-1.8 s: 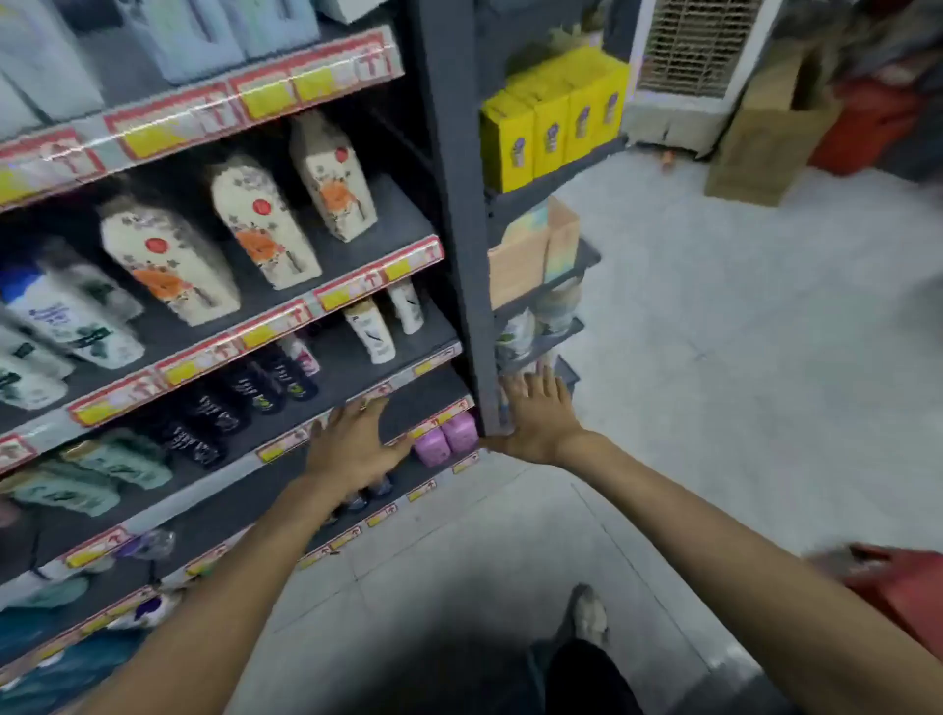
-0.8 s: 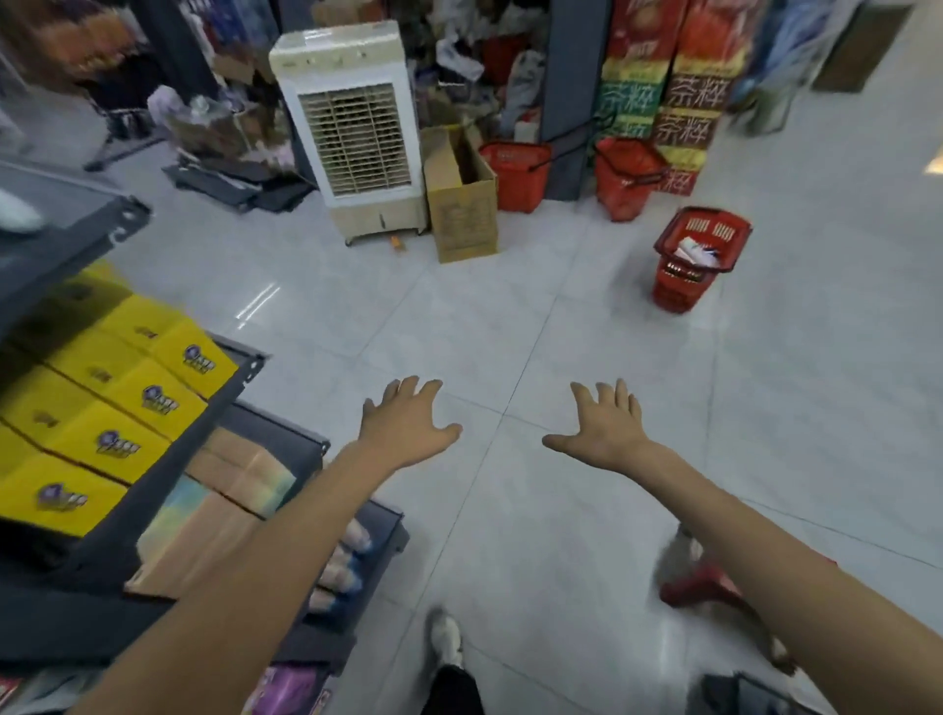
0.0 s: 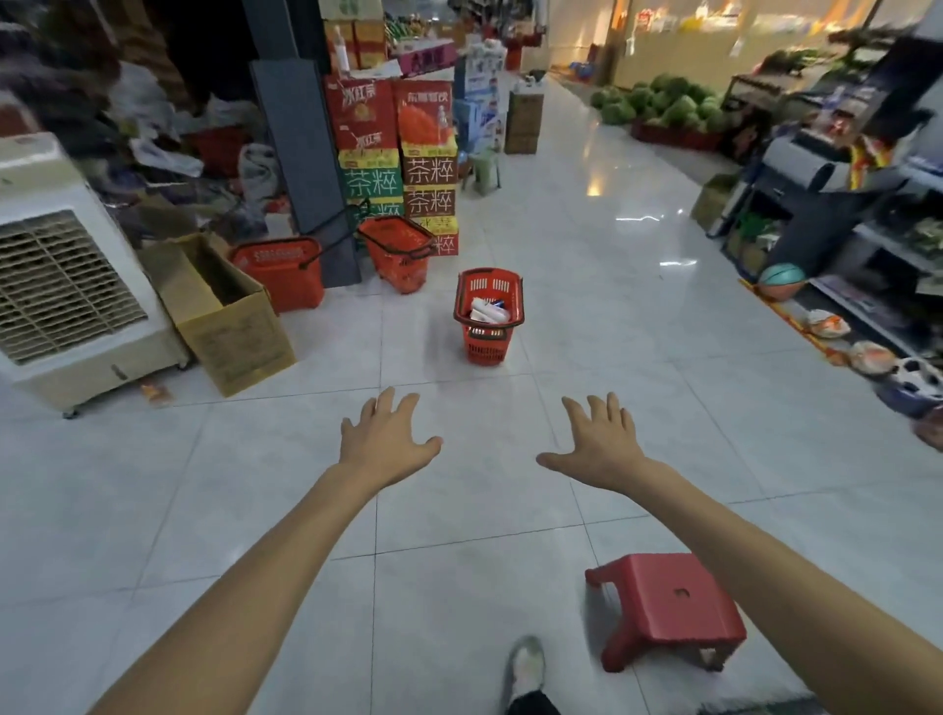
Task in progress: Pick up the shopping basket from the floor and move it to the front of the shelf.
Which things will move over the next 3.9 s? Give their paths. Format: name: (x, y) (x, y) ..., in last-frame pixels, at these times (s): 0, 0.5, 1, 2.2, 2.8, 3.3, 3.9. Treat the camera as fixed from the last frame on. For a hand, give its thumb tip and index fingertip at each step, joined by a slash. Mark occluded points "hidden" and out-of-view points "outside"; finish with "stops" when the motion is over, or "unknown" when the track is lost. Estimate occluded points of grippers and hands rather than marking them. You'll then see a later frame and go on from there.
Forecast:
left hand: (440, 437)/(413, 392) (494, 328)/(474, 306) (499, 275)/(482, 260) (536, 210)/(521, 205) (508, 191)/(491, 191) (494, 193)/(475, 195) (496, 216)/(480, 224)
right hand: (538, 452)/(570, 397) (574, 353)/(598, 324) (567, 297)/(587, 278) (586, 224)/(593, 215) (556, 193)/(555, 183) (538, 186)/(531, 181) (519, 197)/(506, 192)

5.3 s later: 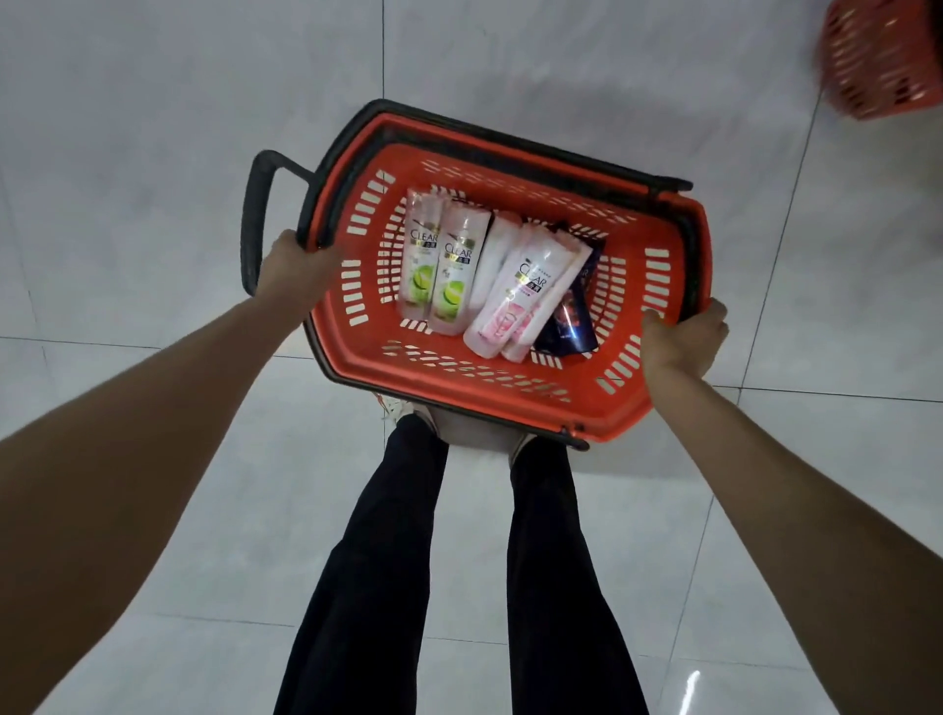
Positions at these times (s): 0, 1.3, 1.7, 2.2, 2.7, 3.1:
red shopping basket: (501, 277) (284, 464) outside outside outside outside
left hand: (345, 248)/(325, 249) outside outside outside outside outside
right hand: (648, 311)/(698, 304) (596, 388)/(640, 383) unknown

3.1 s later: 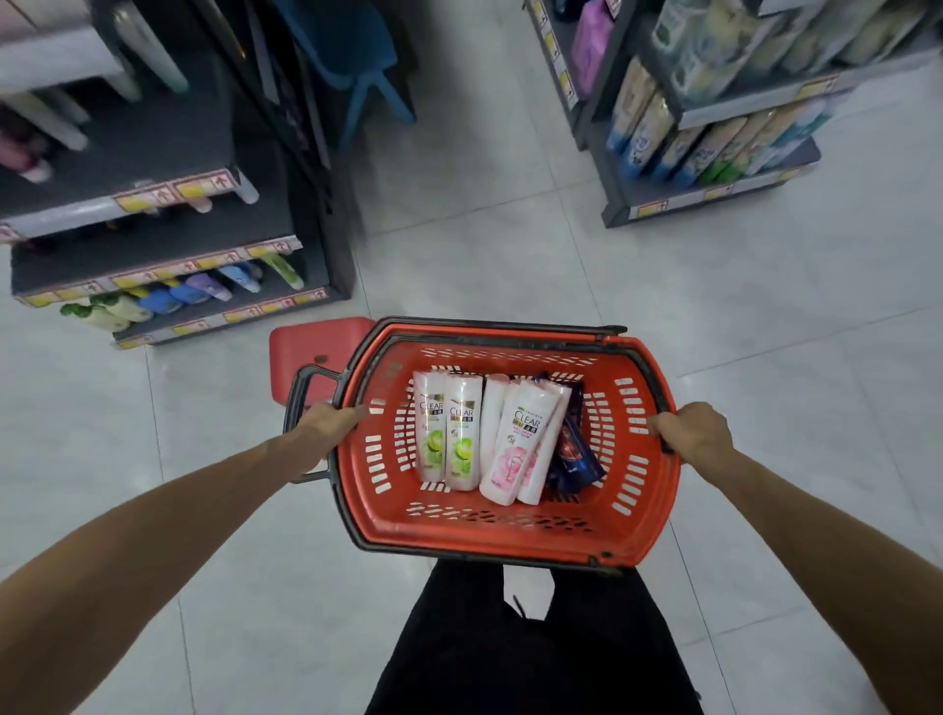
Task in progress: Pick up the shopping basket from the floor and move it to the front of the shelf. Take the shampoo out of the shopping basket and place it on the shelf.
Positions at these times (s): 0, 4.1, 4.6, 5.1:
red shopping basket: (504, 445) outside (489, 9) outside
right hand: (646, 415)/(660, 430) outside outside/(511, 8) outside/(524, 13)

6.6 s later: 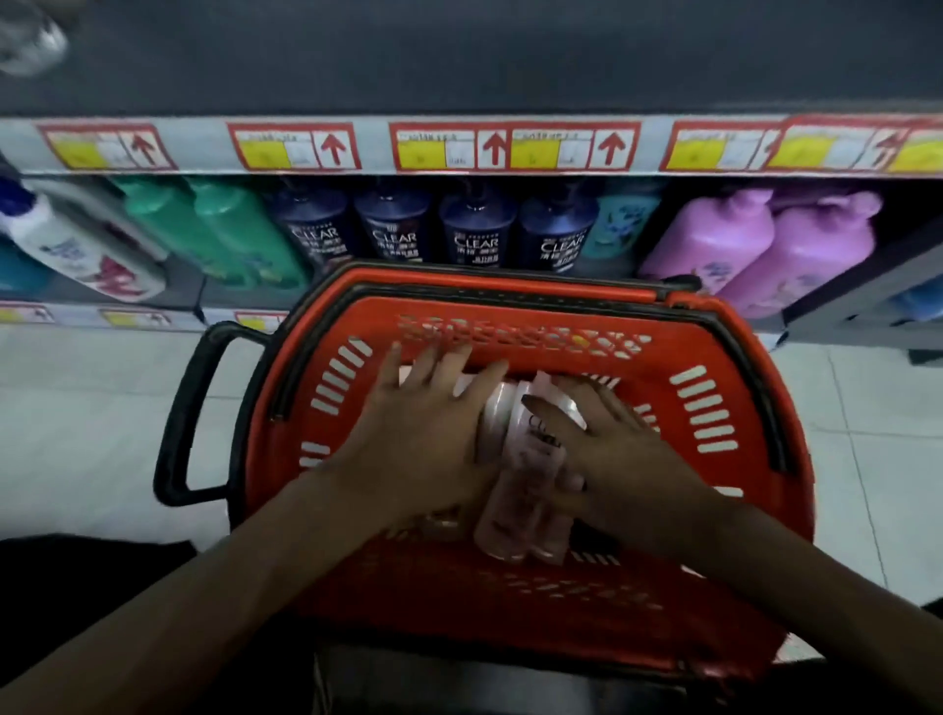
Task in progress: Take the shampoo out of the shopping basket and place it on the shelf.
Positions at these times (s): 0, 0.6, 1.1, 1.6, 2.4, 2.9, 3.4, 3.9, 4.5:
white and green Clear shampoo bottle: (455, 427) (455, 427) (455, 427) (455, 427) (455, 427) (455, 427) (437, 440) (428, 387) (540, 323)
left hand: (506, 450)/(499, 355) (494, 470)/(472, 353) (473, 489)/(417, 383) (522, 520)/(487, 394) (477, 456)/(431, 419) (489, 444)/(421, 405) (478, 462)/(447, 437) (483, 407)/(443, 378) (424, 241)/(484, 309)
right hand: (537, 483)/(533, 394) (592, 511)/(606, 388) (598, 531)/(635, 414) (597, 497)/(605, 374) (598, 530)/(570, 457) (582, 514)/(556, 434) (570, 501)/(560, 411) (474, 502)/(510, 352) (506, 441)/(517, 351)

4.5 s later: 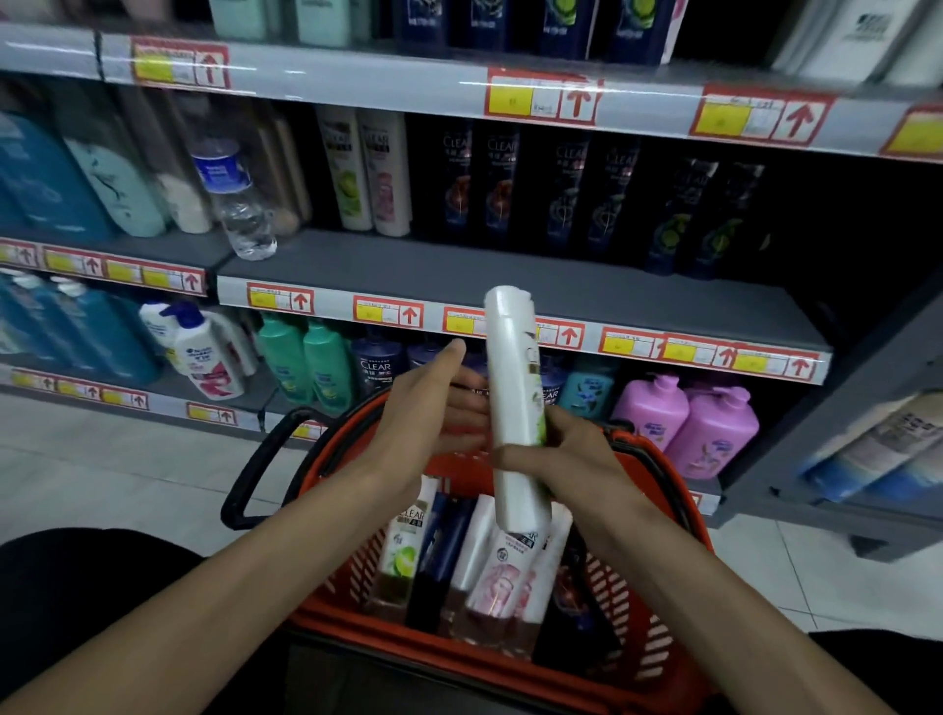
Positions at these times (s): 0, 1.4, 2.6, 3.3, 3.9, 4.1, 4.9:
white and green Clear shampoo bottle: (517, 410) (312, 213) (332, 179) stops
left hand: (466, 343)/(487, 386) (318, 241)/(311, 213) (331, 248)/(308, 224) (334, 253)/(302, 199) (415, 439)/(400, 384) (421, 510)/(414, 458) (439, 541)/(393, 508)
right hand: (491, 460)/(502, 416) (293, 266)/(321, 250) (331, 245)/(370, 222) (385, 307)/(440, 190) (503, 505)/(525, 390) (519, 574)/(503, 475) (559, 579)/(525, 535)

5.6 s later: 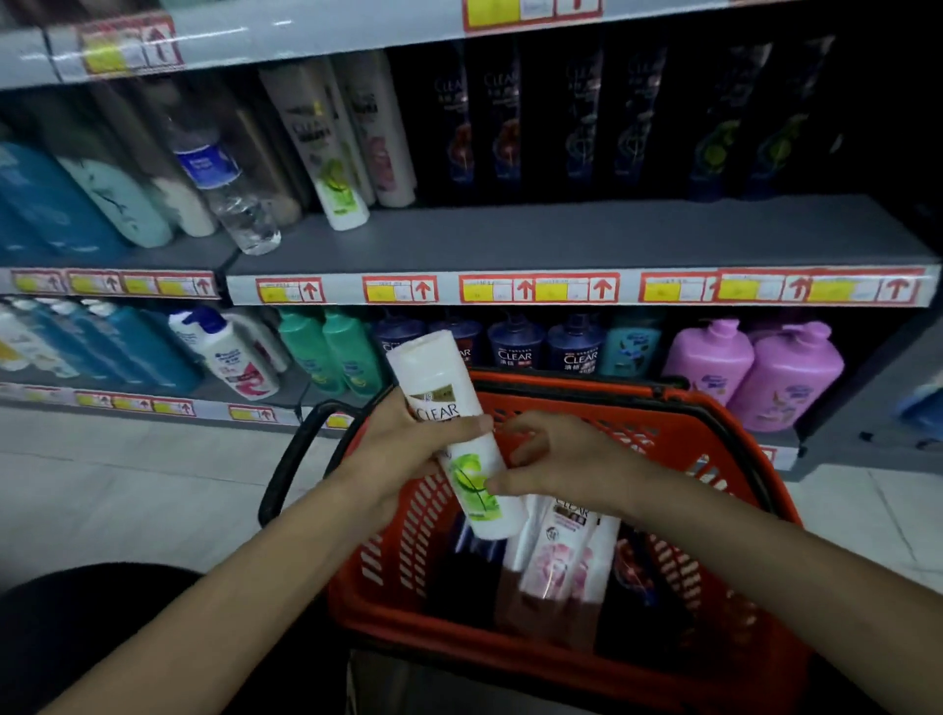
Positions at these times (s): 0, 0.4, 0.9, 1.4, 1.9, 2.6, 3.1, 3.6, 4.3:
white and green Clear shampoo bottle: (457, 435) (457, 429) (510, 428) (468, 393) (352, 315) (272, 224) (276, 162) (288, 164) (292, 167)
left hand: (490, 428)/(467, 410) (485, 382)/(471, 389) (447, 347)/(471, 399) (451, 364)/(471, 369) (358, 314)/(375, 303) (265, 226)/(278, 227) (294, 228)/(269, 177) (310, 238)/(296, 199) (330, 262)/(308, 223)
right hand: (486, 487)/(493, 438) (460, 500)/(475, 439) (506, 491)/(493, 474) (480, 468)/(447, 411) (344, 396)/(387, 321) (306, 302)/(304, 277) (306, 228)/(307, 197) (313, 232)/(330, 206) (379, 290)/(407, 190)

